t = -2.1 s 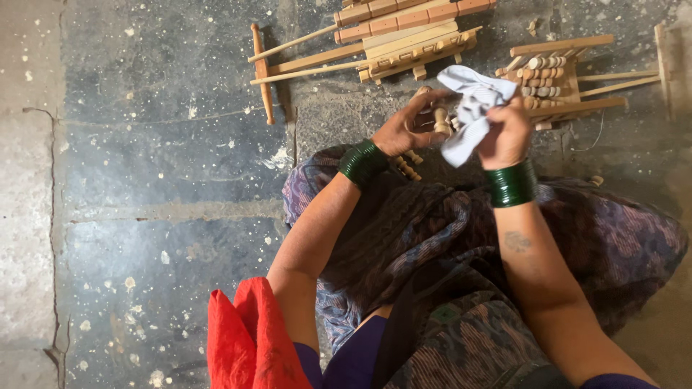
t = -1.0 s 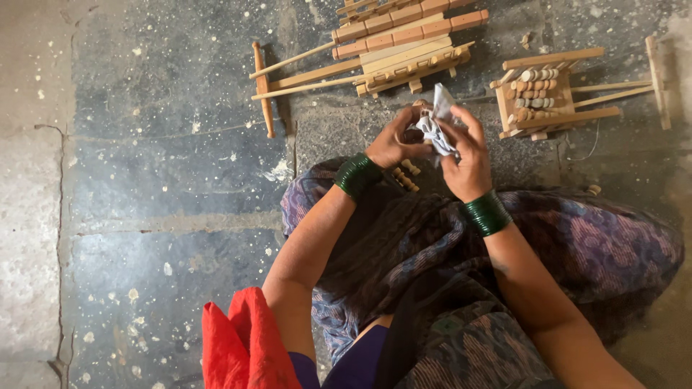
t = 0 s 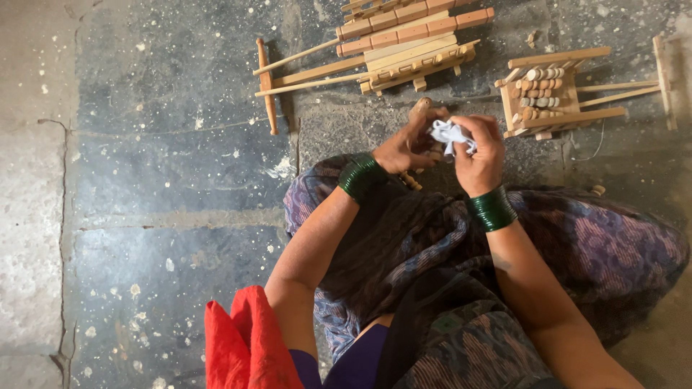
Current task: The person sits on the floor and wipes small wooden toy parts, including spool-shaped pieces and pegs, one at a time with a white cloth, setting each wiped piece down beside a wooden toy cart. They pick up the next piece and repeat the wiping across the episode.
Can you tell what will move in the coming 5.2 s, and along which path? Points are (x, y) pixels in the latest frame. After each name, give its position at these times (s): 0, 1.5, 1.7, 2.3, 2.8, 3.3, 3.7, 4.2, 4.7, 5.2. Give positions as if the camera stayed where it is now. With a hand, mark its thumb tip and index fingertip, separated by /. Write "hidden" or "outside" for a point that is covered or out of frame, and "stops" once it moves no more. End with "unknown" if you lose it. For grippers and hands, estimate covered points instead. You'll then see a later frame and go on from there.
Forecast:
white cloth: (452, 136) (452, 134) (464, 126) (463, 144) (458, 147) (456, 154) (483, 130) (463, 141) stops
turned wooden spindle: hidden (436, 141) (443, 145) (425, 111) (447, 133) (443, 139) (436, 125) (434, 122) (428, 112) (430, 111)
left hand: (430, 165)/(443, 109) (442, 166)/(438, 107) (446, 175)/(445, 114) (439, 145)/(424, 92) (448, 174)/(446, 106) (437, 157)/(448, 109) (444, 158)/(433, 93) (432, 156)/(437, 99) (430, 135)/(429, 94) (426, 134)/(430, 87)
right hand: (454, 134)/(454, 120) (446, 139)/(449, 129) (460, 133)/(462, 123) (459, 143)/(459, 134) (442, 149)/(440, 145) (438, 156)/(446, 150) (473, 131)/(483, 120) (455, 144)/(461, 130) (453, 145)/(458, 134) (443, 145)/(456, 131)

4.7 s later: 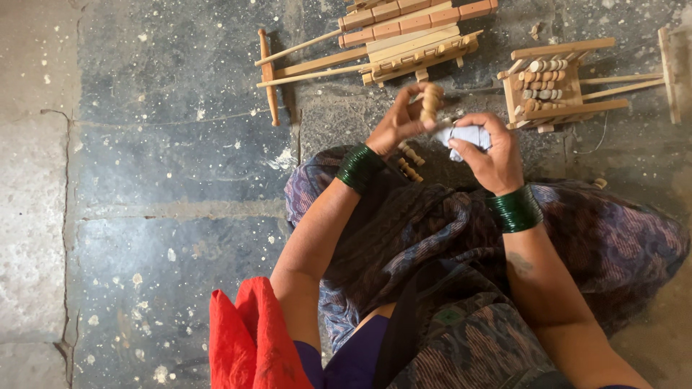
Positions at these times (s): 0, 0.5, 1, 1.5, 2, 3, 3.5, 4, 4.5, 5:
white cloth: (466, 138) (462, 138) (468, 130) (471, 129) (476, 128) (448, 164) (486, 130) (475, 122) (459, 140) (474, 122)
turned wooden spindle: (430, 105) (432, 104) (444, 117) (447, 122) (447, 129) (445, 129) (439, 118) (445, 126) (439, 117) (449, 133)
left hand: (432, 128)/(431, 86) (427, 126)/(432, 79) (440, 142)/(443, 94) (442, 148)/(447, 101) (443, 150)/(449, 104) (447, 158)/(448, 105) (439, 145)/(440, 92) (439, 153)/(449, 102) (436, 146)/(441, 91) (443, 162)/(454, 107)
right hand: (454, 138)/(460, 126) (445, 138)/(458, 124) (451, 135)/(465, 117) (461, 133)/(473, 112) (462, 132)/(474, 114) (449, 165)/(437, 142) (470, 135)/(489, 115) (467, 124)/(465, 108) (451, 144)/(452, 126) (469, 128)/(474, 104)

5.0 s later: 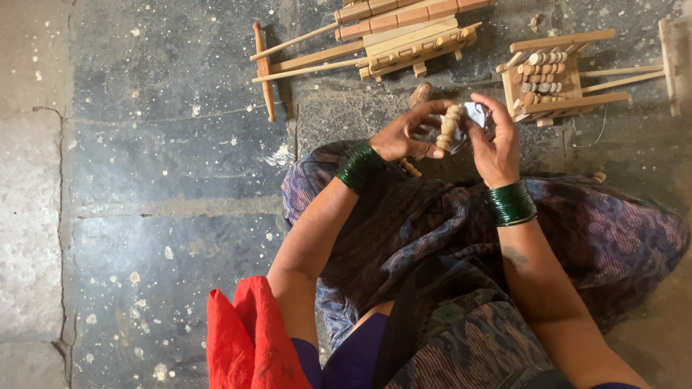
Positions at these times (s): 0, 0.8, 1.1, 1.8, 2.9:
white cloth: (472, 117) (464, 123) (461, 127) (469, 116) (462, 124)
turned wooden spindle: (448, 128) (448, 115) (445, 119) (450, 123) (417, 94)
left hand: (442, 157)/(452, 101) (446, 153)/(442, 89) (443, 151)/(440, 89) (452, 154)/(447, 95) (413, 123)/(426, 81)
right hand: (468, 122)/(473, 98) (443, 134)/(458, 103) (454, 129)/(454, 108) (465, 125)/(462, 110) (461, 128)/(461, 111)

